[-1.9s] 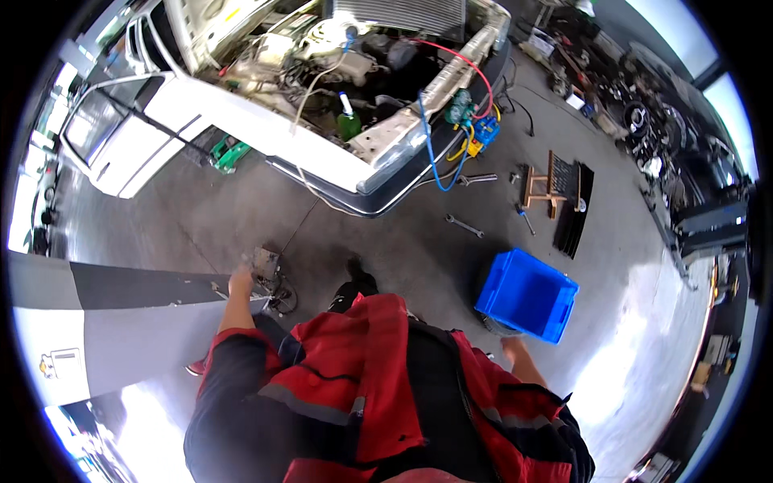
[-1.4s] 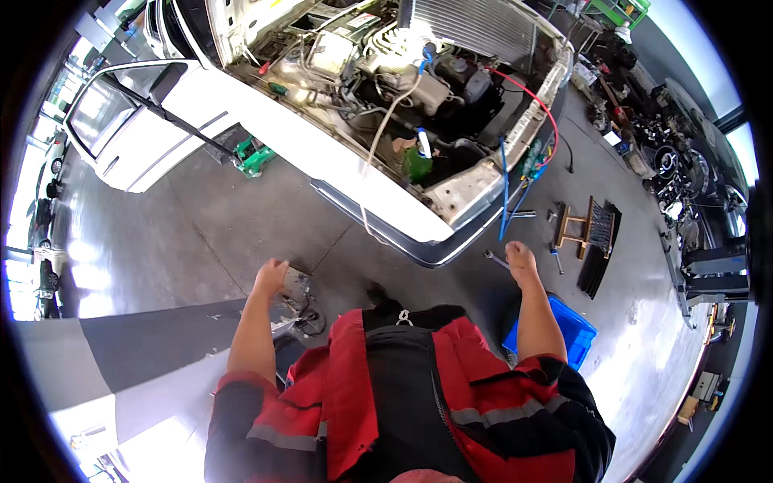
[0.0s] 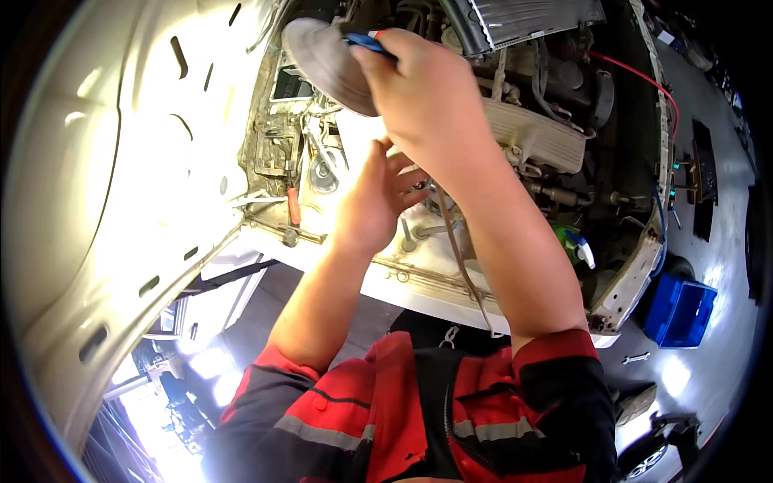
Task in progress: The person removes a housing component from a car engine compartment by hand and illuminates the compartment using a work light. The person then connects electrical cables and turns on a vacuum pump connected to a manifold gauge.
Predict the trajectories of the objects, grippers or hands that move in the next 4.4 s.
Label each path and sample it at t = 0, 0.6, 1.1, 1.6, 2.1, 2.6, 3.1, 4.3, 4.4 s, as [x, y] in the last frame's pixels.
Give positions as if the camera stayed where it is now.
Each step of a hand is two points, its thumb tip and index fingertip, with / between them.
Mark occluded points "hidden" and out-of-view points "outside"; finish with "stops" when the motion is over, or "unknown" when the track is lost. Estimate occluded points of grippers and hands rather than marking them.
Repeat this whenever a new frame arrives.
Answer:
work lamp with metal shade and blue hook: [335, 65] [297, 39] [304, 30] [320, 18] [354, 40] [272, 93] [289, 103] [264, 112] [264, 113]
left hand: [379, 146]/[411, 139] [285, 70]/[297, 84] [290, 57]/[307, 64] [308, 55]/[324, 61] [329, 91]/[353, 94] [271, 122]/[274, 120] [275, 117]/[284, 123] [270, 129]/[276, 127] [270, 129]/[276, 127]
right hand: [365, 54]/[387, 60] [291, 42]/[304, 50] [342, 168]/[361, 164] [487, 358]/[486, 364] [706, 349]/[700, 357] [548, 136]/[568, 133] [473, 112]/[467, 95] [502, 135]/[502, 111] [503, 136]/[504, 112]

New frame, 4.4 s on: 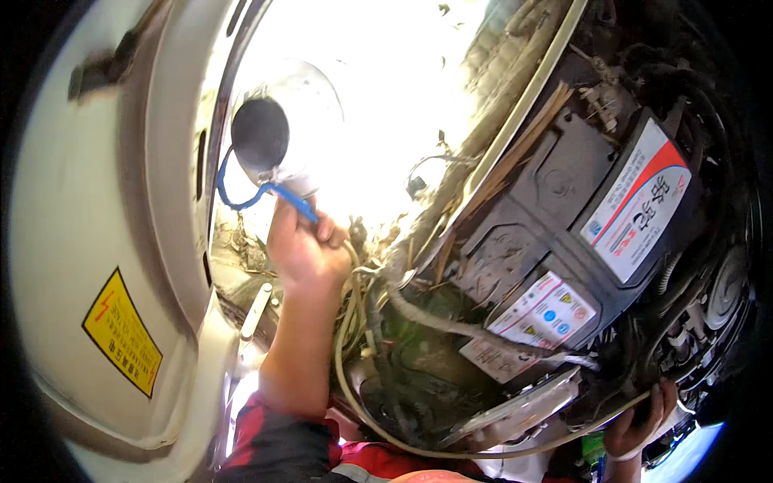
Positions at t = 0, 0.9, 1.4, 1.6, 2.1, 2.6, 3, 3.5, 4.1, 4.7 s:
work lamp with metal shade and blue hook: [280, 127] [275, 143] [284, 141] [280, 143] [279, 150] [279, 153] [284, 157] [299, 150] [295, 153] [308, 138]
left hand: [286, 194]/[299, 192] [278, 205]/[305, 199] [292, 213]/[309, 203] [280, 211]/[297, 204] [279, 215]/[294, 216] [275, 214]/[291, 219] [273, 213]/[294, 219] [286, 208]/[299, 212] [284, 213]/[299, 214] [292, 187]/[301, 209]
right hand: [634, 411]/[659, 384] [623, 401]/[644, 382] [617, 391]/[638, 370] [613, 393]/[634, 372] [609, 393]/[631, 371] [607, 392]/[630, 369] [606, 393]/[630, 369] [607, 388]/[632, 361] [607, 392]/[633, 364] [626, 397]/[655, 373]

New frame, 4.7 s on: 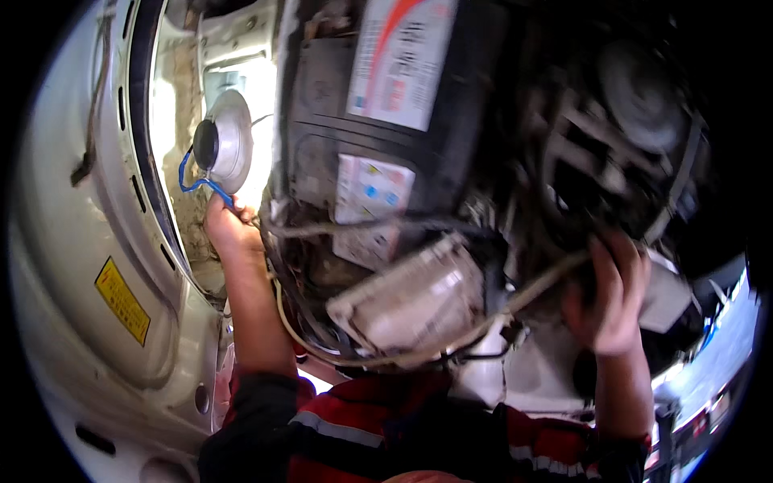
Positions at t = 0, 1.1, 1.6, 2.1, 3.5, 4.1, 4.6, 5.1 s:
work lamp with metal shade and blue hook: [222, 145] outside outside hidden [709, 355] [717, 347] [709, 364] [698, 348]
left hand: [223, 181]/[233, 194] outside outside outside [697, 379]/[697, 375] [700, 378]/[701, 373] [710, 378]/[710, 371] [698, 359]/[699, 356]

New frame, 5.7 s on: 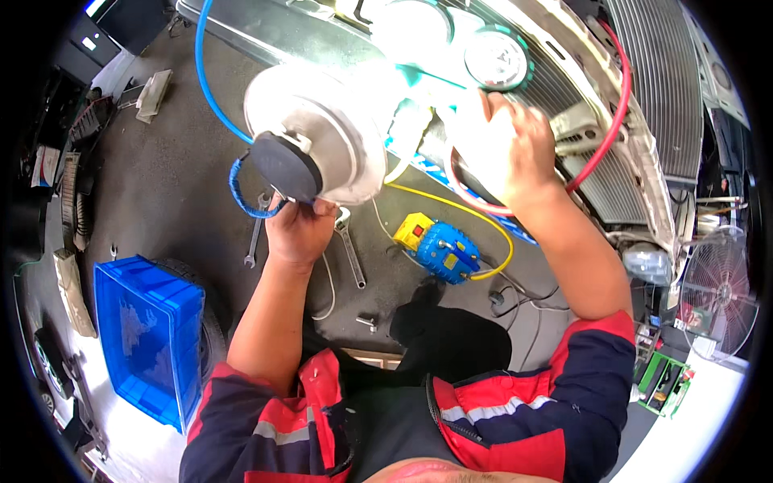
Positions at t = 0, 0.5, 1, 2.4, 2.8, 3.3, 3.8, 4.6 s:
work lamp with metal shade and blue hook: [312, 140] [262, 146] [271, 139] [264, 141] [267, 139] [262, 141] [309, 207] [359, 261]
left hand: [295, 191]/[305, 174] [261, 200]/[280, 204] [267, 197]/[286, 198] [261, 194]/[285, 202] [268, 193]/[292, 195] [262, 194]/[286, 203] [319, 250]/[320, 257] [319, 295]/[326, 277]
right hand: [462, 118]/[476, 102] [449, 106]/[479, 91] [469, 129]/[461, 100] [405, 264]/[414, 252] [411, 254]/[415, 247] [431, 293]/[439, 292] [506, 309]/[509, 310] [364, 248]/[369, 252]

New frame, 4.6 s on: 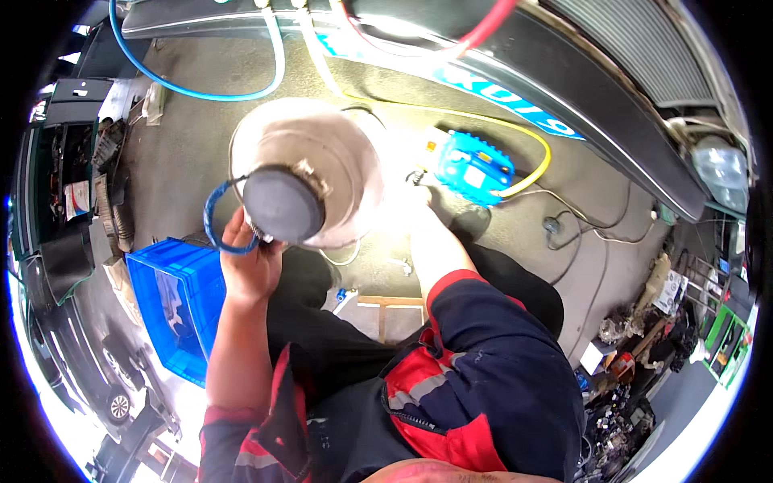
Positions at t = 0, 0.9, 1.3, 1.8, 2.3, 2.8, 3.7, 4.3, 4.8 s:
work lamp with metal shade and blue hook: [308, 179] [279, 181] [310, 176] [462, 235] [545, 247] [561, 240] [357, 216] [441, 260] [441, 260]
large black power plug with cord: [551, 225] [551, 225] [551, 225] [551, 225] [551, 225] [551, 225] [551, 225] [541, 231] [580, 260]
small black power plug with cord: hidden hidden hidden [516, 286] [518, 288] [523, 254] [546, 237] hidden hidden
left hand: [264, 223]/[268, 202] [225, 213]/[243, 202] [247, 202]/[260, 196] [351, 224]/[353, 213] [394, 228]/[388, 226] [437, 228]/[436, 228] [313, 220]/[305, 218] [364, 205]/[353, 198] [520, 255]/[537, 221]
right hand: [383, 180]/[392, 184] [416, 175]/[419, 174] [386, 201]/[392, 201] [566, 324]/[569, 326] [497, 282]/[508, 281] [495, 253]/[496, 253] [546, 232]/[545, 241] [522, 238]/[525, 242] [544, 275]/[536, 272]

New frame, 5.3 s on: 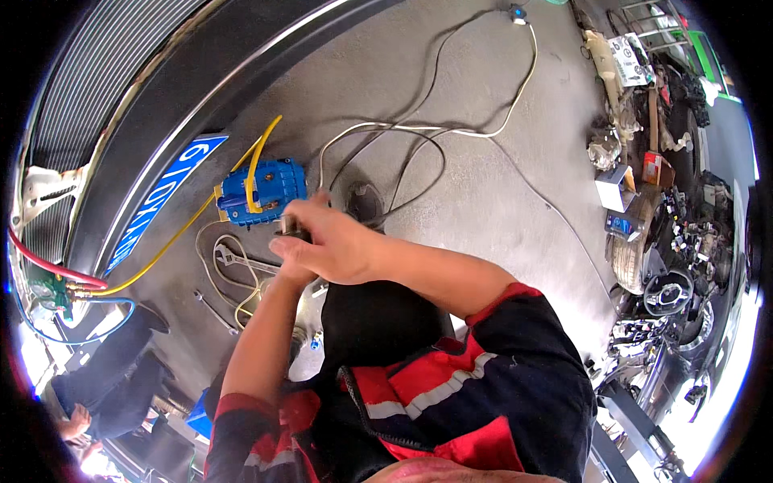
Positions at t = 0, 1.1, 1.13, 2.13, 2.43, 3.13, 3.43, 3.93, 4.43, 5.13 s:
large black power plug with cord: [294, 226] [219, 256] [222, 255] [298, 200] [407, 131] [450, 168] [399, 261] [328, 274] [339, 305] hidden
small black power plug with cord: hidden [434, 244] [444, 251] [484, 177] [460, 208] [449, 241] stops
black and blue extension socket: [518, 13] hidden hidden hidden hidden hidden [526, 28] [536, 3] outside outside
left hand: [341, 233]/[338, 222] [209, 277]/[206, 270] [213, 275]/[209, 271] [296, 221]/[300, 232] [397, 161]/[396, 173] [424, 193]/[418, 200] [379, 265]/[375, 256] [312, 301]/[314, 293] [322, 331]/[319, 322] outside
right hand: [278, 250]/[292, 234] [469, 269]/[474, 270] [471, 280]/[476, 279] [475, 181]/[478, 185] [448, 218]/[454, 212] [482, 185]/[485, 187] [518, 101]/[530, 101] [561, 29]/[549, 21] [587, 20]/[570, 12] unknown

